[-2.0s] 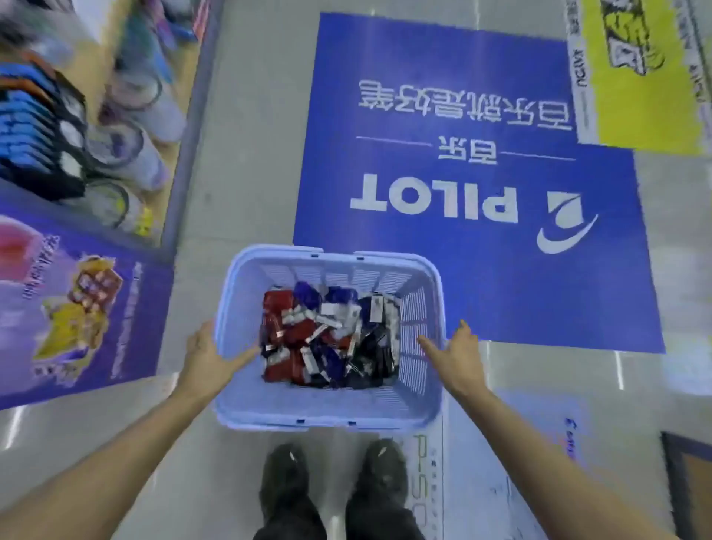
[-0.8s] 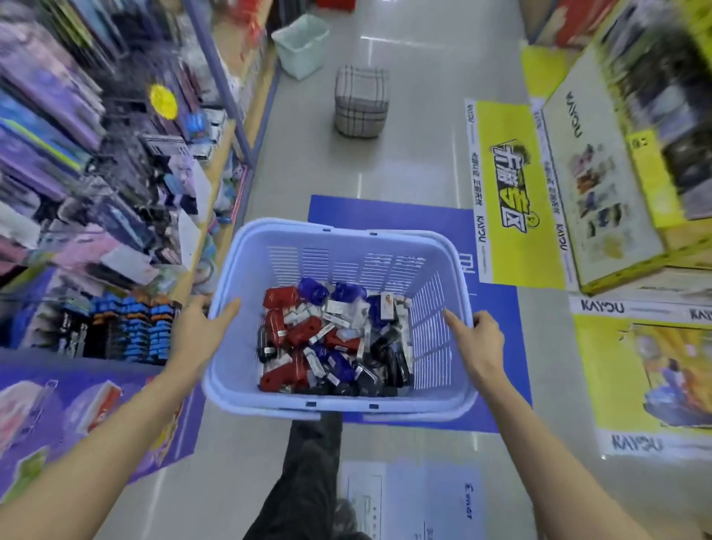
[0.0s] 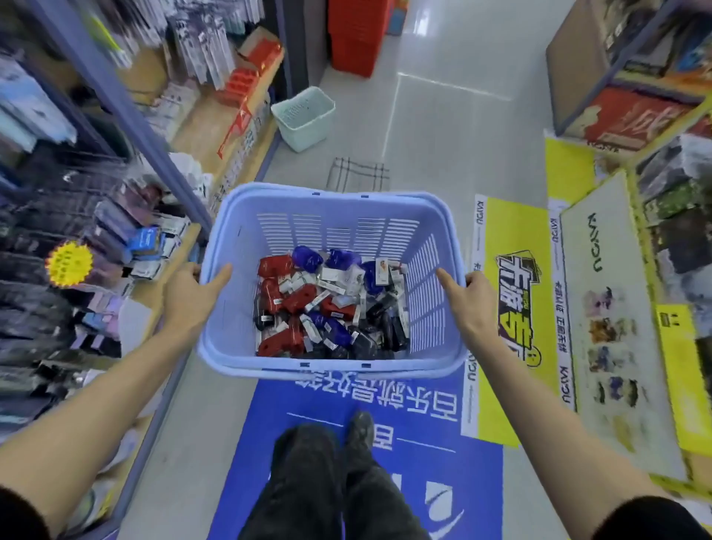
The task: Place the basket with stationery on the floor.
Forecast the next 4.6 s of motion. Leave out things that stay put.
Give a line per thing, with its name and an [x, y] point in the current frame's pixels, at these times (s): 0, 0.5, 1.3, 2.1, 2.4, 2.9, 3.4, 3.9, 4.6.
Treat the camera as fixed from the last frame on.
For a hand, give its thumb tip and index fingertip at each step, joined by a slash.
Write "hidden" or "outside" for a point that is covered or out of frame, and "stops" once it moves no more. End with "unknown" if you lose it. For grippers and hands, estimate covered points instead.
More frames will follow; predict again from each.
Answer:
lavender plastic shopping basket: [333, 283] [299, 131] [279, 138] [291, 181] stops
left hand: [232, 265]/[214, 287] [218, 136]/[208, 147] [248, 174]/[246, 187] [270, 206]/[269, 215] [276, 205]/[266, 217] [327, 114]/[329, 111] [366, 63]/[367, 61] [305, 123]/[306, 120] [263, 200]/[254, 209]
right hand: [438, 268]/[458, 290] [374, 113]/[390, 123] [299, 99]/[312, 102] [305, 152]/[315, 151] [311, 156]/[314, 150] [355, 104]/[353, 110] [379, 54]/[376, 60] [327, 93]/[328, 97] [295, 150]/[290, 147]

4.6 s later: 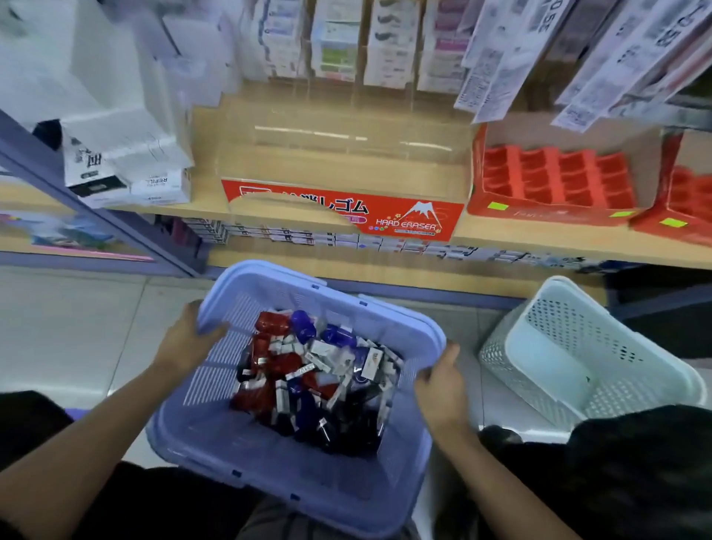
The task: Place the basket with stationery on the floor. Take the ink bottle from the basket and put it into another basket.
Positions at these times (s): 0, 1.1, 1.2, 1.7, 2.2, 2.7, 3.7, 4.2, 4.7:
lavender plastic shopping basket: [303, 392] [348, 330] stops
small mint green basket: [590, 359] [590, 359] [590, 359] [590, 359] [590, 359] [590, 359] [590, 359] [600, 362] [557, 357]
rounded blue ink bottle: [303, 326] [303, 326] [303, 326] [303, 326] [336, 311] [336, 313] [522, 345] [490, 321] [490, 321]
blue and black ink bottles: hidden [383, 312] [383, 312] [383, 312] [384, 320] [382, 321] [530, 388] [492, 346] [492, 346]
left hand: [228, 325]/[205, 308] [307, 305]/[300, 283] [328, 315]/[324, 299] [329, 308]/[326, 284] [348, 310]/[338, 302] [346, 311]/[338, 304] [560, 338]/[533, 328] [514, 323]/[523, 315] [448, 362]/[445, 319]
right hand: [431, 370]/[441, 350] [384, 317]/[393, 302] [392, 317]/[407, 308] [386, 329]/[398, 307] [383, 319]/[390, 315] [366, 303]/[390, 299] [563, 373]/[572, 371] [522, 351]/[513, 362] [468, 323]/[471, 338]

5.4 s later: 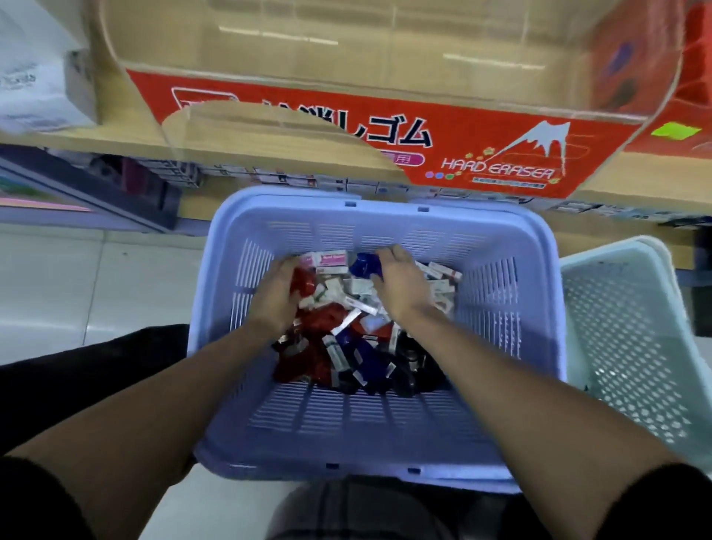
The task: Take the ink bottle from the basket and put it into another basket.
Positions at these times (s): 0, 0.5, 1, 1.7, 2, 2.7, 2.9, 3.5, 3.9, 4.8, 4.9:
rounded red ink bottle: [301, 281] [296, 306] [284, 319] [594, 325] [597, 350] [654, 379] hidden hidden hidden hidden hidden
blue and red ink bottles: [366, 265] [346, 299] [326, 308] [703, 385] [625, 398] [581, 376] stops
rounded red ink bottle: [317, 362] [317, 362] [317, 362] [317, 362] [317, 362] [317, 362] [317, 362] [323, 361] [318, 356] [568, 326] [635, 347]
dark blue ink bottle: [370, 362] [370, 362] [370, 362] [370, 362] [370, 362] [370, 362] [370, 362] [364, 362] [366, 351] [645, 340] [659, 367]
left hand: [290, 290]/[301, 257] [313, 318]/[297, 299] [306, 331]/[287, 317] [600, 318]/[600, 315] [600, 357]/[600, 354] [686, 359]/[687, 337] [463, 348]/[464, 327] [342, 381]/[326, 334] [333, 382]/[326, 336] [556, 330]/[548, 290] [624, 348]/[610, 302]
right hand: [377, 272]/[378, 252] [339, 311]/[345, 296] [322, 322]/[335, 301] [688, 386]/[690, 382] [616, 394]/[620, 404] [667, 377]/[664, 357] [624, 352]/[616, 333] [354, 393]/[364, 343] [361, 364]/[373, 342] [645, 367]/[654, 375] [673, 388]/[666, 393]

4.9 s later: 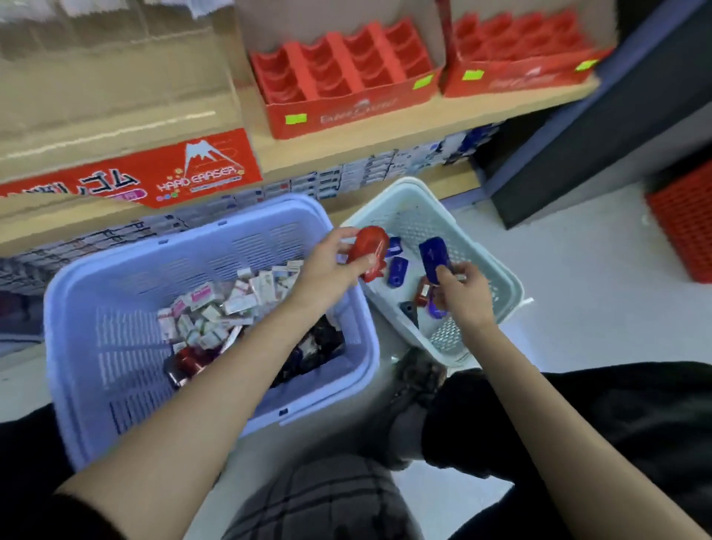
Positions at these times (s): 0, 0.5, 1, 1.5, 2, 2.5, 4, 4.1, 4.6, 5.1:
dark blue ink bottle: [435, 259] [414, 291] [376, 295] hidden hidden hidden hidden hidden hidden hidden
red ink bottle: hidden hidden [192, 406] [208, 386] [205, 386] [202, 386] [362, 270] hidden hidden hidden
black ink bottle: hidden hidden [265, 362] [262, 357] [251, 364] [260, 348] [405, 271] stops
black ink bottle: hidden hidden hidden [323, 334] [323, 334] [323, 334] [323, 334] [323, 334] [308, 332] [305, 332]
left hand: [373, 256]/[361, 231] [411, 260]/[399, 247] [227, 353]/[226, 343] [225, 397]/[217, 375] [231, 403]/[223, 376] [216, 393]/[214, 378] [272, 277]/[270, 265] [240, 301]/[239, 291] [200, 372]/[178, 354] [205, 366]/[187, 343]
right hand: [438, 268]/[441, 274] [438, 295]/[434, 296] [282, 303]/[279, 302] [271, 368]/[273, 342] [245, 387]/[254, 358] [252, 363]/[261, 355] [393, 238]/[384, 232] [331, 252]/[320, 249] [303, 347]/[311, 326] [304, 345]/[314, 321]

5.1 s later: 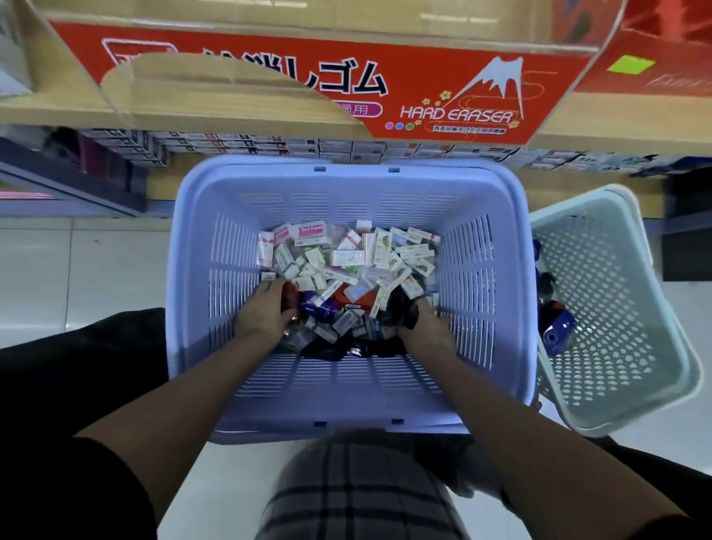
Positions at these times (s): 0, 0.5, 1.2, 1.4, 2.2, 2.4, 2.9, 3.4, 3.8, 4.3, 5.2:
rounded red ink bottle: [288, 296] [291, 278] [599, 282] [547, 276] [535, 257] stops
black ink bottle: [403, 312] [428, 309] [637, 329] [580, 326] [553, 306] [553, 306] hidden hidden hidden hidden hidden
rounded blue ink bottle: [317, 305] [317, 305] [317, 305] [317, 305] [317, 305] [317, 305] [317, 305] [329, 312] [334, 316] [461, 239] [523, 302]
black ink bottles with clear caps: hidden hidden hidden hidden [397, 302] [397, 302] [397, 298] [400, 298] [403, 303] [576, 300] [565, 329]
left hand: [294, 308]/[281, 275] [306, 282]/[290, 272] [607, 291]/[600, 275] [564, 273]/[548, 260] [305, 305]/[302, 288] [294, 310]/[289, 289] [309, 325]/[291, 292] [327, 320]/[310, 301] [331, 315]/[315, 310] [465, 247]/[451, 237] [608, 285]/[608, 261]
right hand: [398, 326]/[414, 303] [411, 295]/[427, 292] [615, 316]/[636, 324] [565, 322]/[579, 320] [430, 297]/[423, 287] [407, 307]/[411, 304] [386, 293]/[411, 269] [387, 307]/[405, 280] [395, 316]/[405, 285] [547, 323]/[618, 265] [630, 317]/[641, 286]

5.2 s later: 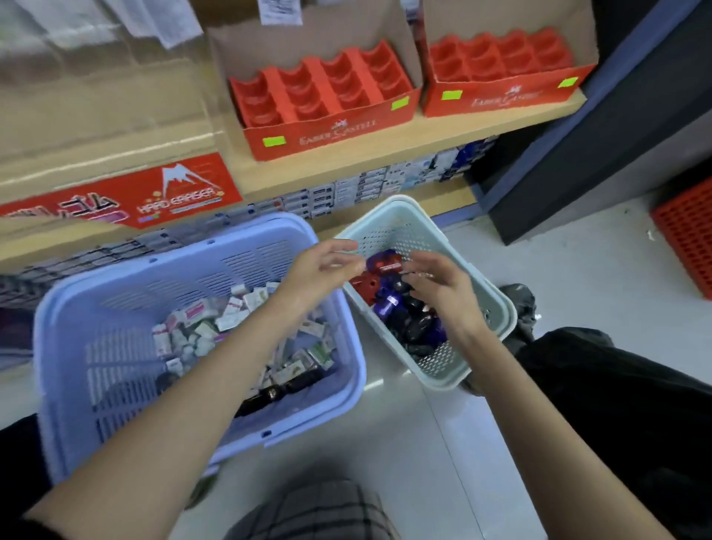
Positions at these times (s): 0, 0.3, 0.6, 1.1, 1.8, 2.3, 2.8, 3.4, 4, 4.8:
black ink bottle: hidden [187, 389] [193, 381] [215, 382] [215, 377] [349, 279] [396, 277] [398, 276] [398, 276] hidden
flat red ink bottle: [261, 349] [261, 349] [261, 349] [264, 351] [262, 343] [427, 293] [426, 315] [415, 311] [415, 311] hidden
black ink bottle: [241, 404] [241, 404] [241, 404] [241, 404] [241, 404] [241, 404] [241, 404] [241, 404] [264, 395] [289, 311]
black ink bottle: hidden hidden hidden hidden [297, 383] [297, 383] [297, 383] [297, 383] [291, 383] [334, 303]
left hand: [363, 264]/[363, 248] [181, 358]/[180, 349] [196, 379]/[189, 367] [220, 380]/[209, 376] [204, 389]/[200, 374] [347, 295]/[340, 272] [409, 277]/[399, 245] [223, 404]/[228, 396] [263, 404]/[265, 386] [266, 294]/[281, 293]
right hand: [408, 280]/[407, 257] [275, 321]/[265, 309] [260, 374]/[259, 358] [263, 352]/[266, 335] [240, 355]/[259, 335] [411, 303]/[428, 301] [433, 304]/[447, 297] [290, 360]/[287, 359] [295, 382]/[296, 366] [341, 305]/[339, 296]

